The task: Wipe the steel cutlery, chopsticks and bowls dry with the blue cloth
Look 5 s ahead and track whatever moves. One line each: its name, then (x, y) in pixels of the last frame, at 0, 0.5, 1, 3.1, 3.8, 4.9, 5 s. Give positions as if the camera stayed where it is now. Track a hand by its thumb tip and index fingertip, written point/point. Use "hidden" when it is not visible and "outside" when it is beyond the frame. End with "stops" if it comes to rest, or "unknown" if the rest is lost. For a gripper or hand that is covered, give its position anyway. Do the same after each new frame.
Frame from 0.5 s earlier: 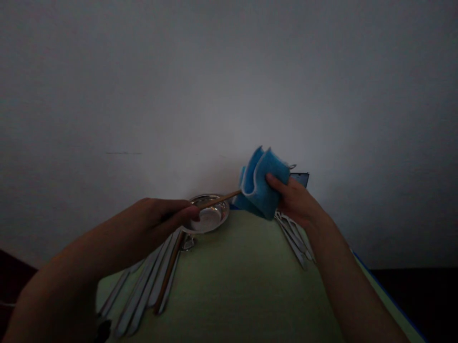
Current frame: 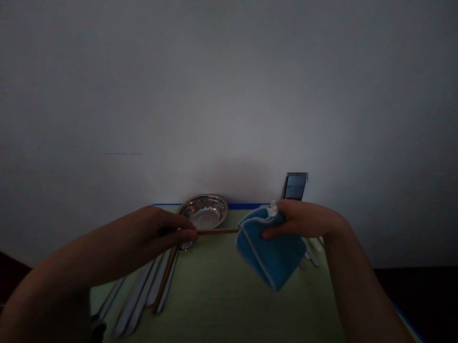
blue cloth: (270, 246) (273, 224) (295, 157) (225, 188) (235, 188) (229, 198) (225, 203)
wooden chopstick: hidden (227, 216) (232, 175) (238, 186) (237, 196) (222, 210) (223, 210)
right hand: (264, 237)/(266, 236) (267, 212)/(268, 215) (314, 151)/(300, 151) unknown

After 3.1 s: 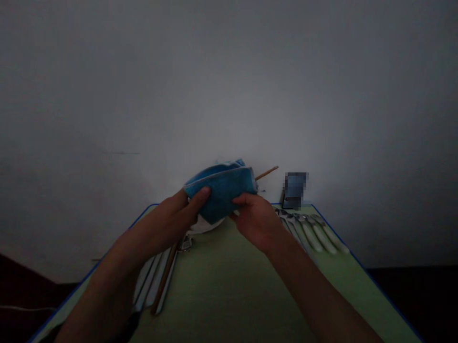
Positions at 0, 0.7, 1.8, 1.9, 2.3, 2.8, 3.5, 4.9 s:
blue cloth: (221, 191) (231, 190) (226, 200) (222, 205) (250, 185) (229, 198) (257, 184) (241, 183)
wooden chopstick: (235, 189) (233, 199) (218, 212) (219, 212) (223, 211) (222, 214) (228, 214) (240, 198)
left hand: (210, 194)/(202, 208) (222, 213)/(213, 215) (204, 230)/(195, 244) unknown

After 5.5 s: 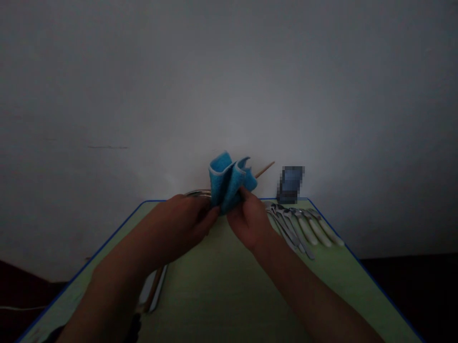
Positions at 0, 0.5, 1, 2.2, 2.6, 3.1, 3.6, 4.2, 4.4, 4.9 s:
blue cloth: (231, 182) (225, 181) (262, 174) (234, 188) (232, 192) (239, 192) (251, 182) (222, 188) (229, 183) (237, 179)
wooden chopstick: (236, 192) (235, 191) (219, 209) (207, 229) (207, 230) (208, 229) (207, 229) (197, 241) (201, 231) (210, 225)
left hand: (219, 214)/(211, 224) (219, 212)/(213, 228) (190, 235)/(178, 252) (207, 238)/(200, 249) (210, 241)/(200, 251) (210, 238)/(197, 257) (211, 237)/(205, 254) (205, 235)/(204, 247) (206, 236)/(201, 250) (211, 236)/(202, 253)
right hand: (237, 180)/(234, 179) (235, 179)/(230, 179) (264, 170)/(261, 170) (242, 180)/(236, 184) (243, 180)/(234, 182) (246, 178)/(243, 185) (254, 169)/(250, 175) (233, 177)/(225, 179) (242, 173)/(233, 174) (248, 168)/(239, 166)

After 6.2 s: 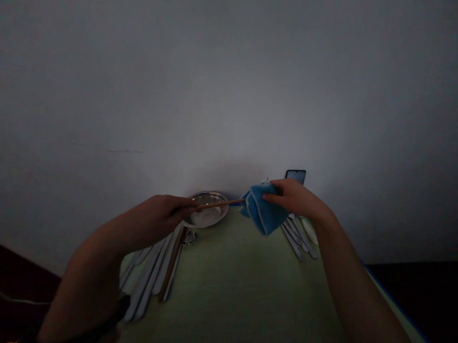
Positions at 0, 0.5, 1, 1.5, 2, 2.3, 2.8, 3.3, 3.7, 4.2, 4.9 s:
blue cloth: (266, 208) (265, 202) (261, 205) (262, 208) (261, 206) (259, 201) (263, 205) (263, 205) (262, 208) (258, 211) (263, 205)
left hand: (196, 211)/(203, 211) (199, 207)/(208, 207) (199, 209)/(203, 214) (199, 212)/(205, 215) (203, 212)/(205, 216) (201, 211)/(203, 217) (202, 204)/(203, 207) (207, 211)/(202, 222) (207, 209)/(205, 216) (206, 209)/(202, 220) (204, 208)/(199, 218)
right hand: (263, 196)/(265, 200) (268, 189)/(269, 194) (266, 194)/(265, 198) (267, 195)/(264, 200) (269, 192)/(256, 193) (265, 189)/(259, 190) (263, 194)/(261, 197) (268, 189)/(256, 189) (258, 196)/(258, 194) (263, 196)/(248, 190) (260, 189)/(258, 193)

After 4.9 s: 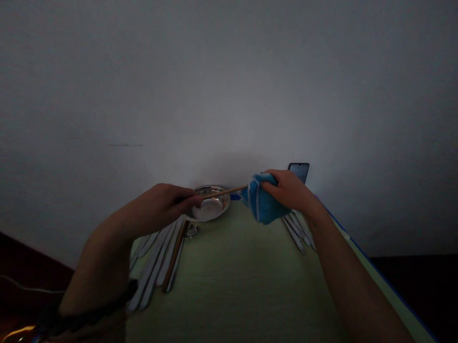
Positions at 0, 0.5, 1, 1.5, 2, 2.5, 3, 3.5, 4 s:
blue cloth: (265, 198) (261, 198) (262, 203) (278, 186) (259, 179) (258, 174) (247, 182) (245, 175) (250, 190)
wooden chopstick: (226, 191) (226, 193) (225, 195) (212, 191) (221, 178) (232, 182) (242, 198) (235, 186) hidden
left hand: (204, 202)/(200, 212) (203, 202)/(198, 212) (203, 202)/(198, 211) (192, 204)/(189, 214) (205, 193)/(199, 211) (215, 197)/(209, 214) (240, 209)/(238, 217) (229, 196)/(227, 209) unknown
right hand: (262, 182)/(259, 187) (258, 184)/(255, 182) (258, 185)/(259, 190) (282, 170)/(275, 165) (281, 161)/(278, 159) (281, 167)/(272, 159) (256, 173)/(246, 173) (255, 174)/(249, 170) (248, 187)/(247, 189)

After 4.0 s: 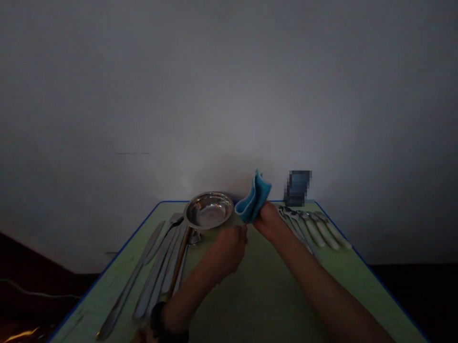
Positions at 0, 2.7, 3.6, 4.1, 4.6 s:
blue cloth: (253, 198) hidden (246, 207) (248, 208) (233, 224)
wooden chopstick: hidden (245, 245) (235, 237) (237, 248) (194, 215)

